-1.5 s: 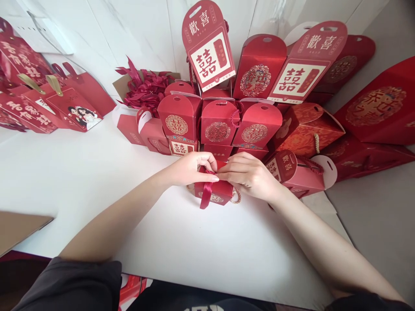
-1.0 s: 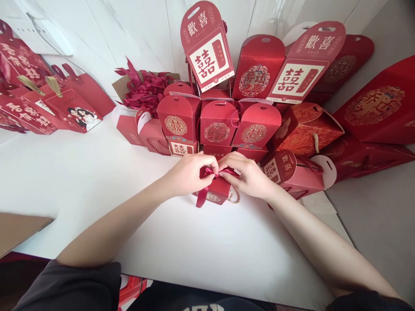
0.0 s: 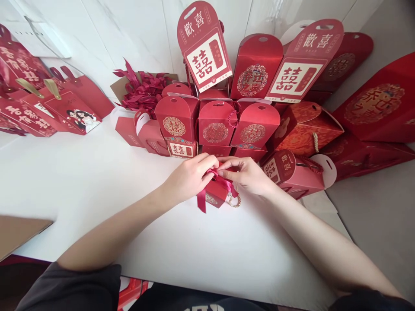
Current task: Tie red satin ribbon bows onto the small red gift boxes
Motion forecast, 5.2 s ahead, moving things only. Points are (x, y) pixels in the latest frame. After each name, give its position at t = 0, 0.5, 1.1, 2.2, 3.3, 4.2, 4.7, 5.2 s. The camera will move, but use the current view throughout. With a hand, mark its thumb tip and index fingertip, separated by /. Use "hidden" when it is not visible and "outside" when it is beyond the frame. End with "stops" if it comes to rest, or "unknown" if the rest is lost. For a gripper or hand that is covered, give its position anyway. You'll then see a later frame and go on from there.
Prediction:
left hand: (210, 171)/(214, 172) (217, 170)/(202, 177) (213, 176)/(209, 178) (200, 175)/(198, 183) (210, 173)/(226, 168) (210, 171)/(208, 174) (204, 179)/(214, 174) (208, 177)/(216, 172)
right hand: (218, 173)/(216, 174) (221, 175)/(218, 176) (222, 175)/(220, 176) (231, 172)/(233, 175) (221, 177)/(218, 174) (230, 175)/(223, 170) (228, 177)/(231, 184) (223, 182)/(229, 190)

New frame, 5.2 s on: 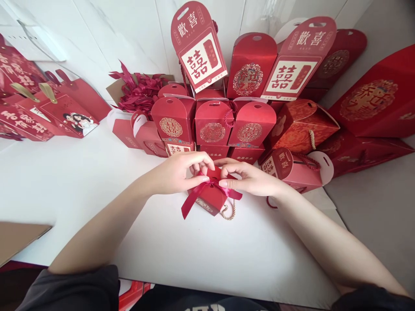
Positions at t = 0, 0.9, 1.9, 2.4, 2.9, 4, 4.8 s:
small red gift box with bead handle: (211, 191) (208, 188) (206, 188) (203, 188) stops
red satin ribbon: (213, 182) (210, 180) (207, 180) (203, 181) stops
left hand: (206, 177)/(214, 172) (196, 173)/(204, 179) (199, 177)/(190, 185) (194, 175)/(180, 185) (191, 179)/(186, 187) (188, 179)/(179, 186) (192, 176)/(181, 191)
right hand: (221, 183)/(227, 190) (227, 162)/(223, 182) (217, 176)/(220, 185) (216, 172)/(223, 184) (218, 173)/(223, 185) (214, 173)/(220, 185) (216, 184)/(228, 195)

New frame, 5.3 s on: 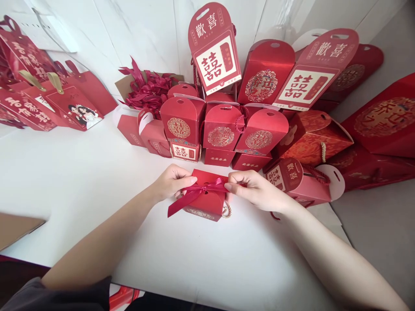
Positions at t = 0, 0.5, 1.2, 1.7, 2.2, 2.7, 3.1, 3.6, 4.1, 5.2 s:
small red gift box with bead handle: (206, 195) (206, 196) (205, 194) (207, 200) (208, 202) (208, 204) (208, 205) (209, 205) (209, 205) (214, 204)
red satin ribbon: (206, 187) (206, 189) (207, 187) (209, 195) (211, 197) (211, 199) (211, 198) (212, 199) stops
left hand: (197, 180)/(181, 193) (199, 179)/(182, 192) (197, 181)/(182, 189) (201, 202)/(189, 192) (203, 205)/(196, 196) (203, 206)/(189, 197) (203, 208)/(189, 196) (202, 209)/(195, 199) (202, 209)/(191, 198) (205, 212)/(202, 202)
right hand: (225, 186)/(233, 201) (223, 188)/(233, 206) (231, 187)/(233, 200) (223, 189)/(223, 189) (223, 185)/(230, 198) (222, 190)/(232, 200) (222, 192)/(233, 201) (223, 189)/(232, 200) (222, 198)/(221, 197) (226, 181)/(228, 199)

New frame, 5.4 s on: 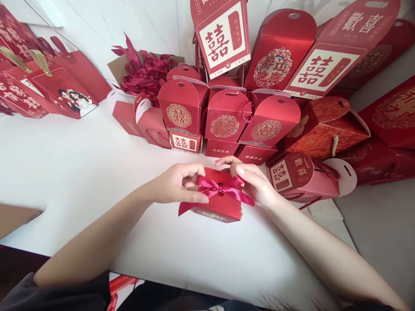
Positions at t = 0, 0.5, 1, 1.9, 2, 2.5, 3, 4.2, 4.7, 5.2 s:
small red gift box with bead handle: (217, 195) (214, 199) (214, 201) (216, 193) (216, 193) (204, 190) (200, 186) (193, 186) (199, 190) (198, 191)
red satin ribbon: (220, 187) (217, 192) (218, 192) (216, 188) (216, 188) (202, 183) (200, 175) (196, 176) (200, 182) (199, 187)
left hand: (209, 197)/(204, 187) (217, 189)/(212, 191) (217, 195)/(212, 195) (199, 177)/(201, 174) (200, 182)/(199, 179) (197, 165)/(185, 177) (200, 172)/(184, 178) (192, 170)/(172, 174) (194, 172)/(177, 183) (197, 170)/(183, 187)
right hand: (234, 167)/(235, 189) (223, 176)/(233, 192) (222, 174)/(229, 189) (238, 159)/(228, 168) (238, 162)/(227, 168) (213, 220)/(206, 213) (200, 222)/(189, 218) (222, 175)/(222, 170) (235, 181)/(237, 180) (233, 165)/(217, 162)

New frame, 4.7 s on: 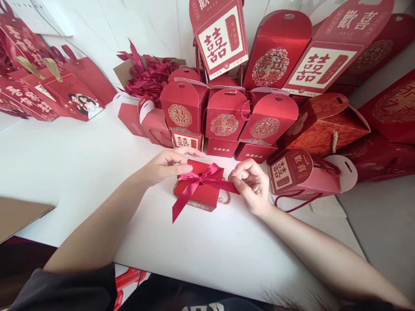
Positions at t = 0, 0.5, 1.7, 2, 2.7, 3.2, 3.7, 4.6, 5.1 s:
small red gift box with bead handle: (199, 186) (198, 187) (203, 192) (202, 193) (203, 191) (207, 194) (208, 192) (191, 190) (197, 181)
red satin ribbon: (200, 178) (199, 183) (204, 187) (204, 186) (205, 185) (207, 191) (209, 187) (191, 183) (200, 169)
left hand: (194, 168)/(179, 180) (197, 167)/(184, 184) (197, 178)/(181, 188) (196, 178)/(181, 187) (198, 174)/(184, 185) (212, 186)/(187, 184) (203, 172)/(188, 184) (192, 163)/(175, 176) (193, 160)/(176, 173)
right hand: (234, 177)/(235, 176) (232, 162)/(217, 159) (219, 179)/(226, 191) (220, 179)/(228, 191) (226, 172)/(229, 189) (229, 162)/(228, 185) (238, 156)/(222, 166) (214, 196)/(222, 202) (229, 166)/(232, 183)

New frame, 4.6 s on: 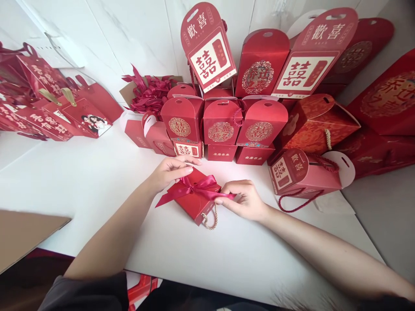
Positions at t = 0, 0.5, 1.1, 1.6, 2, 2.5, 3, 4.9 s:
small red gift box with bead handle: (195, 195) (200, 186) (200, 186) (206, 194) (209, 195) (213, 195) (216, 194) hidden
red satin ribbon: (194, 188) (202, 175) (202, 176) (207, 187) (210, 188) (213, 190) (216, 184) (201, 167)
left hand: (193, 170)/(178, 182) (195, 166)/(180, 179) (195, 166)/(180, 180) (200, 175)/(187, 187) (186, 190)/(175, 200) (190, 210)/(181, 216) (186, 215)/(180, 212) unknown
right hand: (216, 199)/(224, 205) (228, 169)/(233, 185) (228, 170)/(234, 185) (242, 161)/(235, 170) (225, 174)/(227, 180) (223, 177)/(235, 187) (231, 167)/(229, 177) (226, 172)/(224, 174)

